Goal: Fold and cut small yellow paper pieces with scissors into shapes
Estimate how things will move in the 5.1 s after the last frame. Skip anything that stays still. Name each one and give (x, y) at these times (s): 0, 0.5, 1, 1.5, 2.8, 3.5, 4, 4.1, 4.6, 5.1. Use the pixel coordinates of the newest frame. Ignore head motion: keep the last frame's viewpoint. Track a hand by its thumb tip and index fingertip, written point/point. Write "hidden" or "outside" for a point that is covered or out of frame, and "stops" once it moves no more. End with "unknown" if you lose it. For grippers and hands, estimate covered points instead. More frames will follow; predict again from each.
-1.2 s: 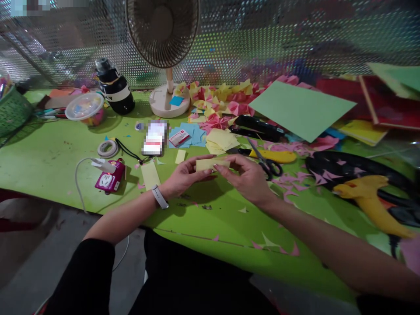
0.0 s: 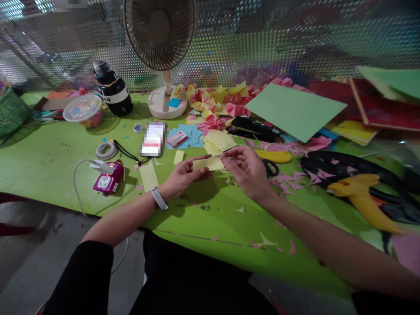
small yellow paper piece: (209, 164) (208, 164) (209, 163) (209, 163) (214, 156) (207, 171) (211, 168) (211, 169) stops
left hand: (208, 171)/(210, 158) (208, 169)/(207, 159) (208, 170)/(207, 157) (208, 169)/(206, 157) (199, 156)/(195, 144) (207, 169)/(199, 169) (212, 174)/(212, 172) (211, 174)/(212, 173) (211, 174)/(214, 176) (212, 173)/(212, 176)
right hand: (219, 160)/(224, 157) (214, 165)/(222, 167) (210, 168)/(216, 175) (211, 168)/(218, 174) (217, 169)/(224, 177) (219, 177)/(209, 181) (215, 169)/(216, 170) (215, 170)/(216, 171) (215, 170)/(215, 171) (216, 167)/(222, 167)

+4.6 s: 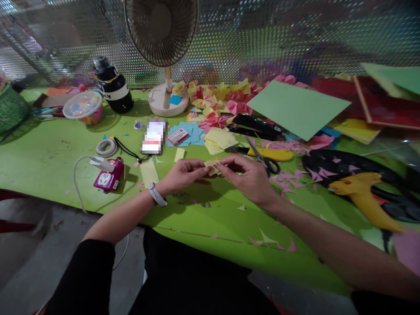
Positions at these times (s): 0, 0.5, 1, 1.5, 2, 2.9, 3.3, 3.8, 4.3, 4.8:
black-handled scissors: (264, 161) (264, 161) (264, 161) (264, 161) (264, 159) (264, 155) (231, 176) (226, 181) stops
small yellow paper piece: (212, 165) (214, 167) (213, 172) (212, 172) (209, 162) (207, 158) (203, 155) (206, 158) stops
left hand: (212, 171)/(214, 173) (213, 171)/(213, 174) (219, 180)/(211, 184) (218, 182)/(214, 185) (213, 169)/(208, 174) (209, 160)/(205, 168) (206, 157)/(203, 165) (208, 160)/(206, 168) stops
right hand: (216, 167)/(216, 169) (217, 165)/(223, 164) (215, 167)/(221, 174) (211, 171)/(215, 169) (232, 154)/(229, 154) (267, 165)/(274, 165) (226, 188)/(230, 185) (220, 189)/(224, 188) stops

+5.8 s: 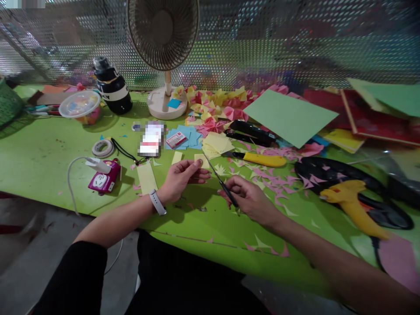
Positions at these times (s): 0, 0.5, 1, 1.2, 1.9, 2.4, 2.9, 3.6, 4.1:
black-handled scissors: (222, 184) (224, 185) (226, 185) (226, 185) (229, 185) (258, 154) (258, 162) (257, 166) (257, 166)
small yellow paper piece: (201, 161) (205, 164) (206, 167) (206, 167) (207, 169) (209, 166) (210, 171) (209, 178) (210, 179)
left hand: (202, 161)/(201, 168) (204, 163)/(204, 170) (207, 165)/(205, 171) (206, 165)/(205, 170) (206, 166)/(203, 171) (201, 164)/(202, 165) (207, 175)/(208, 166) (205, 170)/(203, 159) (203, 176)/(207, 173)
right hand: (222, 191)/(225, 197) (223, 191)/(227, 196) (223, 191)/(228, 197) (222, 192)/(228, 198) (226, 192)/(231, 196) (256, 164)/(266, 164) (256, 171)/(271, 166) (211, 174)/(210, 176) (209, 177)/(214, 180)

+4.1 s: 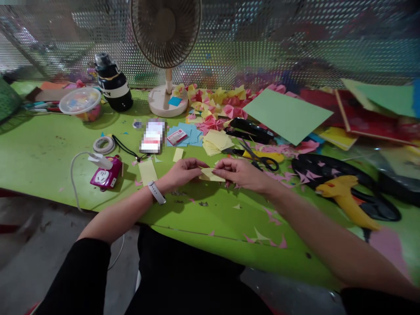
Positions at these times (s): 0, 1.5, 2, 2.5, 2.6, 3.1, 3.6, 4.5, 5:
small yellow paper piece: hidden (209, 146) (210, 147) (206, 163) (205, 163) (213, 142) (211, 159) (212, 166) (213, 166)
left hand: (204, 172)/(208, 169) (203, 174)/(204, 172) (204, 170)/(206, 171) (204, 161)/(204, 166) (204, 161)/(204, 166) (203, 160)/(208, 165) (203, 155)/(209, 162) (215, 171)/(216, 169) (214, 170)/(214, 171)
right hand: (211, 172)/(215, 175) (214, 154)/(212, 156) (218, 147)/(216, 150) (212, 171)/(208, 166) (214, 170)/(206, 167) (215, 141)/(224, 146) (220, 160)/(211, 157) (216, 169)/(220, 171) (217, 169)/(221, 172)

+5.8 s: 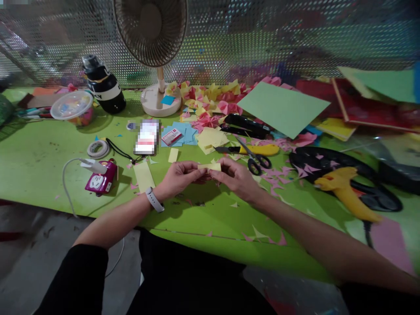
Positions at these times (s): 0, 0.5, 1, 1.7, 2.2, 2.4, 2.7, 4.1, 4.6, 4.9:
small yellow paper piece: (209, 167) (207, 166) (207, 167) (201, 159) (204, 170) (205, 170) (208, 171) (209, 173) stops
left hand: (208, 171)/(207, 174) (206, 168)/(202, 170) (203, 173)/(200, 164) (198, 158)/(196, 163) (204, 171)/(200, 173) (206, 174)/(204, 176) (209, 175)/(208, 178) (210, 177)/(209, 181) (213, 184)/(209, 192) (214, 184)/(209, 191)
right hand: (208, 173)/(217, 177) (211, 172)/(215, 178) (212, 172)/(217, 178) (212, 176)/(212, 180) (218, 175)/(207, 175) (212, 177)/(207, 178) (211, 171)/(212, 175) (210, 172)/(217, 175) (207, 179)/(215, 187) (208, 178)/(214, 187)

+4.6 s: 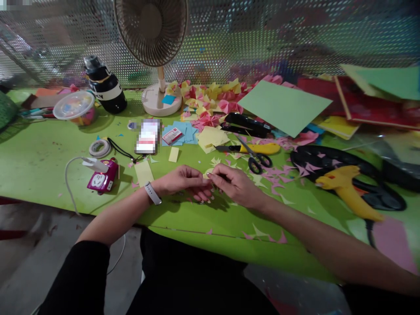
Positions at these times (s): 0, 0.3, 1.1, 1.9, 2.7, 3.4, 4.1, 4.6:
black-handled scissors: (254, 157) (254, 157) (252, 156) (252, 158) (251, 158) (225, 183) (221, 182) (220, 181)
small yellow paper piece: (207, 176) (208, 174) (205, 163) (201, 159) (200, 159) (202, 160) stops
left hand: (212, 182)/(209, 190) (213, 182)/(209, 189) (205, 167)/(204, 170) (202, 163)/(201, 165) (202, 162)/(201, 166) (203, 163)/(203, 166) (206, 167)/(205, 170) (205, 166)/(203, 169)
right hand: (207, 177)/(215, 185) (208, 176)/(214, 185) (257, 155)/(262, 160) (257, 171)/(269, 173) (256, 166)/(258, 162) (220, 193)/(225, 191) (217, 193)/(222, 193) (217, 190)/(223, 192)

